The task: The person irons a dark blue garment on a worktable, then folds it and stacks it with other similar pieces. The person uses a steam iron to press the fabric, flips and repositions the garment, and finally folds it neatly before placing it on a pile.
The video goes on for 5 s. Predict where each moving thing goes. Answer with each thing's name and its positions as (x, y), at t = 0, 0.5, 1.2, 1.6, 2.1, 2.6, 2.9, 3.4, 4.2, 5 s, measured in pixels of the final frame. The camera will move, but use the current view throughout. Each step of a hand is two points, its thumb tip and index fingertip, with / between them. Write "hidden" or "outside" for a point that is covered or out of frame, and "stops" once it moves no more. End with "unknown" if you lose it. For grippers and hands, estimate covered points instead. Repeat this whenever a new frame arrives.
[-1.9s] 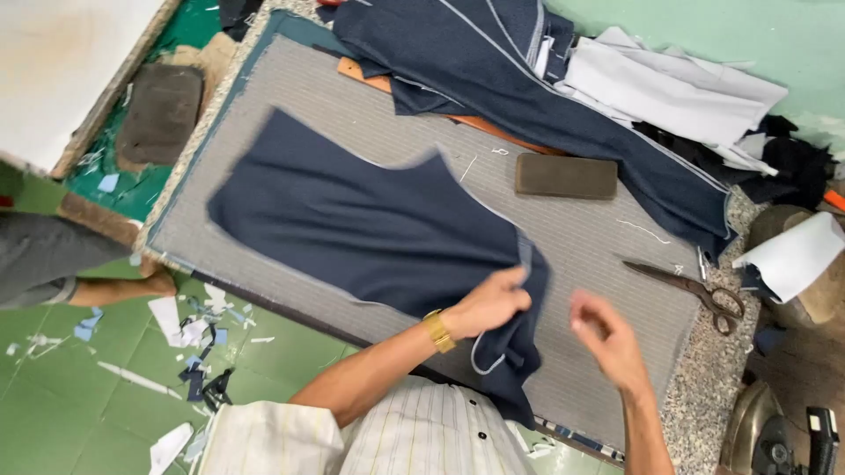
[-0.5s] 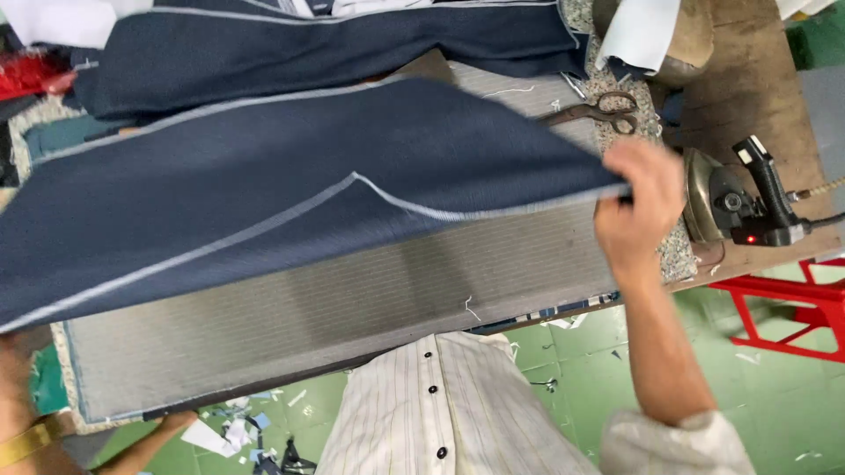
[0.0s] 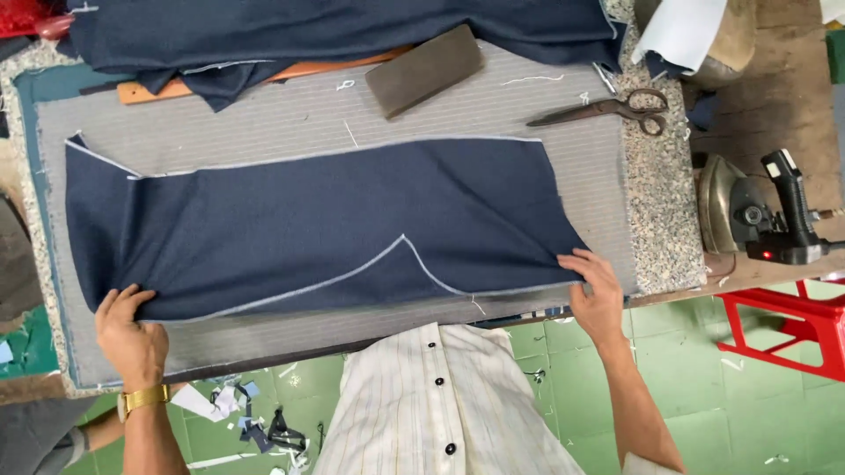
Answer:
dark blue trouser panel: (323, 227) (311, 266) (305, 275) (310, 263) stops
steam iron with black handle: (755, 214) (755, 214) (755, 214) (755, 214) (755, 214) (755, 214) (755, 214) (755, 214) (758, 212) (361, 228)
loose white thread: (350, 133) (350, 133) (350, 133) (350, 133) (331, 155) (500, 238) hidden hidden hidden hidden
left hand: (143, 332)/(150, 292) (140, 360)/(133, 310) (329, 230)/(306, 204) (209, 216)/(173, 191) (315, 224)/(288, 197) (325, 223)/(299, 195) (423, 215)/(400, 182) (569, 223)/(565, 188) (337, 319)/(306, 312) (268, 315)/(238, 310)
right hand: (583, 283)/(560, 264) (536, 282)/(536, 261) (481, 211)/(503, 174) (478, 207)/(502, 173) (359, 180)/(368, 177) (516, 259)/(522, 261) (622, 364)/(634, 349) (763, 236)/(813, 201) (764, 192)/(787, 209) (323, 234)/(349, 211)

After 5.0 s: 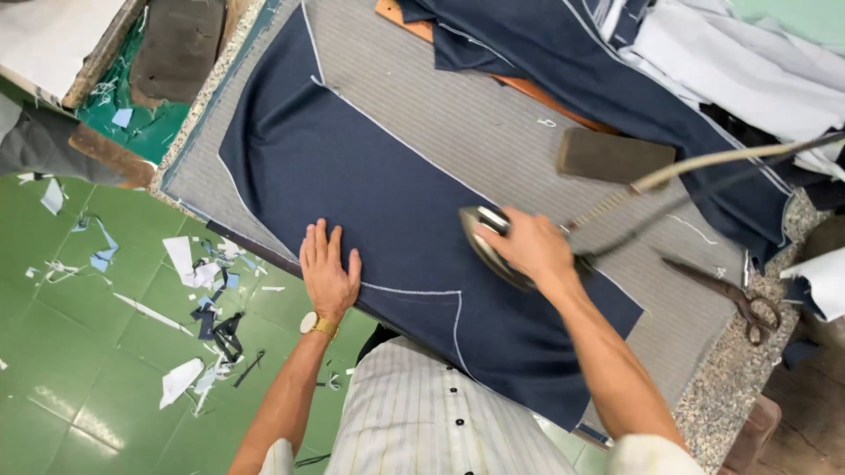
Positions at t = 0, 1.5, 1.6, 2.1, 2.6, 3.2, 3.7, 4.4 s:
steam iron with black handle: (508, 248) (668, 349) (692, 376) outside (779, 456) (776, 454) (785, 462) (785, 462)
left hand: (356, 249)/(339, 227) (358, 251)/(348, 227) (359, 252)/(348, 230) (359, 249)/(349, 230) (420, 309)/(407, 284) (448, 322)/(439, 289) (439, 324)/(428, 318) (428, 330)/(420, 328)
right hand: (479, 231)/(503, 226) (664, 319)/(676, 328) (688, 342)/(696, 362) (836, 465)/outside (801, 417)/(794, 454) (810, 423)/(825, 450) (696, 313)/(721, 297) (636, 305)/(657, 291)

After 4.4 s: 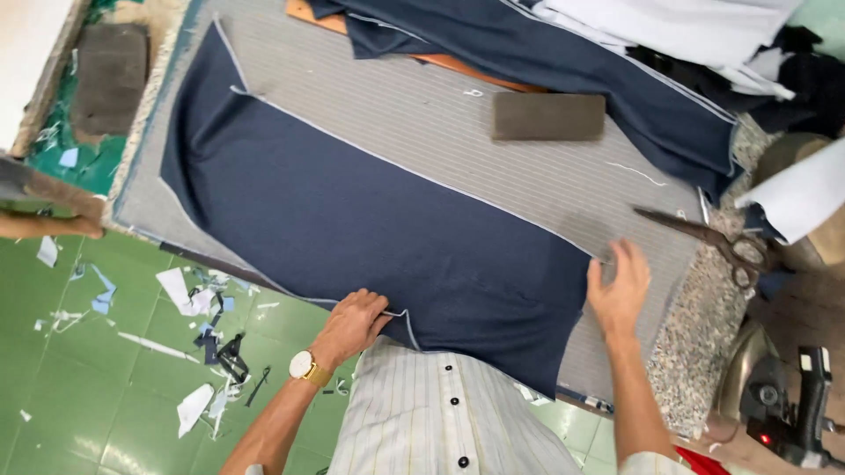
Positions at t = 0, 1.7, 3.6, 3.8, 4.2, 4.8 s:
dark blue trouser panel: (363, 231) (395, 132) (373, 146) (382, 166) (375, 205) (374, 228)
left hand: (389, 317)/(380, 317) (56, 76)/(79, 42) (92, 117)/(75, 137) (186, 175)/(187, 187) (212, 225)/(211, 246) (315, 172)/(298, 144)
right hand: (594, 261)/(611, 242) (708, 255)/(702, 232) (717, 277)/(718, 268) (639, 319)/(628, 291) (608, 349)/(597, 326) (532, 259)/(551, 238)

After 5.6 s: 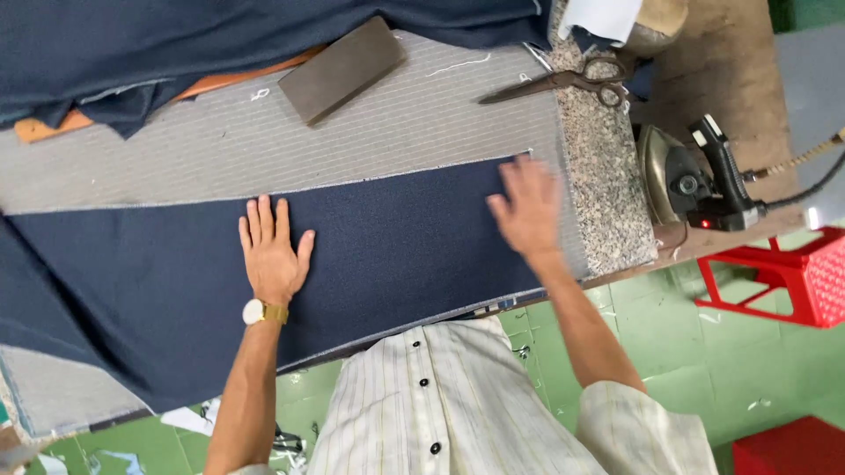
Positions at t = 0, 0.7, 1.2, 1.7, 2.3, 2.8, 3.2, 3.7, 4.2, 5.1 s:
steam iron with black handle: (693, 181) (691, 178) (688, 196) (365, 267) (89, 256) (255, 272) (453, 212) (485, 233) (242, 303) (605, 283)
left hand: (308, 228)/(278, 199) (327, 302)/(294, 290) (222, 370)/(182, 373) (186, 344)/(150, 338) (184, 345)/(148, 338) (187, 346)/(150, 336) (187, 344)/(152, 335) (186, 346)/(150, 338) (137, 359)/(116, 350) (293, 282)/(286, 273)
right hand: (490, 197)/(504, 163) (688, 151)/(703, 150) (684, 159)/(709, 169) (338, 261)/(368, 241) (5, 265)/(66, 240) (188, 288)/(225, 270) (422, 176)/(451, 184) (474, 186)/(502, 204) (178, 323)/(219, 299) (584, 238)/(601, 260)

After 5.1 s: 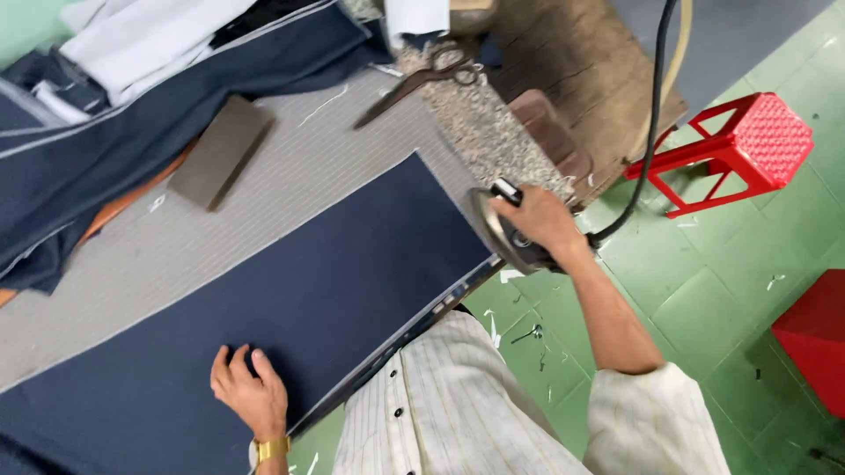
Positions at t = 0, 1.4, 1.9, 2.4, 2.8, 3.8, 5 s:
dark blue trouser panel: (224, 343) (224, 343) (243, 357) (211, 356) (200, 338) (197, 331) (236, 350)
steam iron with black handle: (515, 231) (560, 119) stops
left hand: (254, 354)/(246, 349) outside outside outside outside outside (118, 397)/(72, 401)
right hand: (489, 201)/(517, 213) (544, 94)/(560, 111) (474, 237)/(487, 223) (464, 247)/(465, 225) (461, 219)/(456, 216) (440, 197)/(447, 219) (417, 191)/(411, 176)

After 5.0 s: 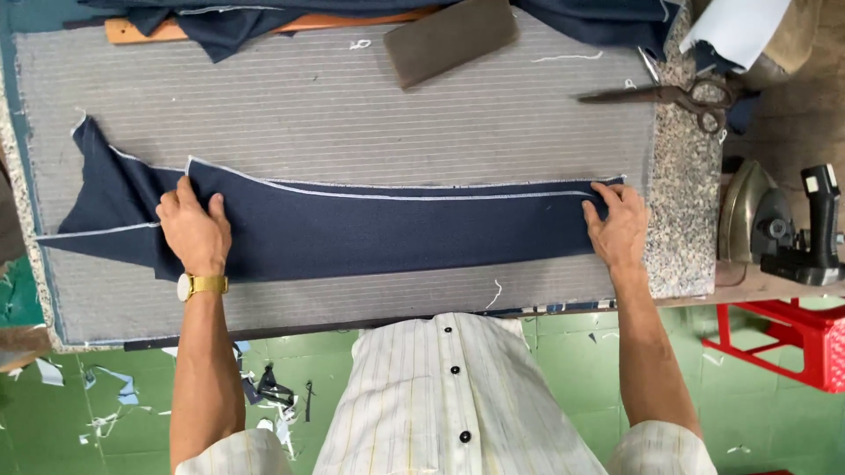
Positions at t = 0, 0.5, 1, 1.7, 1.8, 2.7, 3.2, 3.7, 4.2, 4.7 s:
dark blue trouser panel: (343, 231) (349, 223) (344, 223) (344, 223) (344, 223) (350, 233) (321, 235) stops
left hand: (218, 199)/(184, 178) (193, 192)/(186, 194) (333, 194)/(308, 166) (408, 205)/(398, 174) (371, 204)/(356, 174) (45, 264)/(58, 272) (105, 247)/(84, 246) (189, 212)/(187, 213) (222, 205)/(187, 188) (228, 240)/(193, 219)
right hand: (586, 202)/(594, 185) (604, 199)/(614, 193) (533, 202)/(551, 180) (587, 205)/(613, 172) (583, 203)/(609, 171) (581, 206)/(609, 174) (576, 205)/(604, 174) (572, 219)/(602, 191) (579, 224)/(610, 201) (569, 226)/(607, 196)

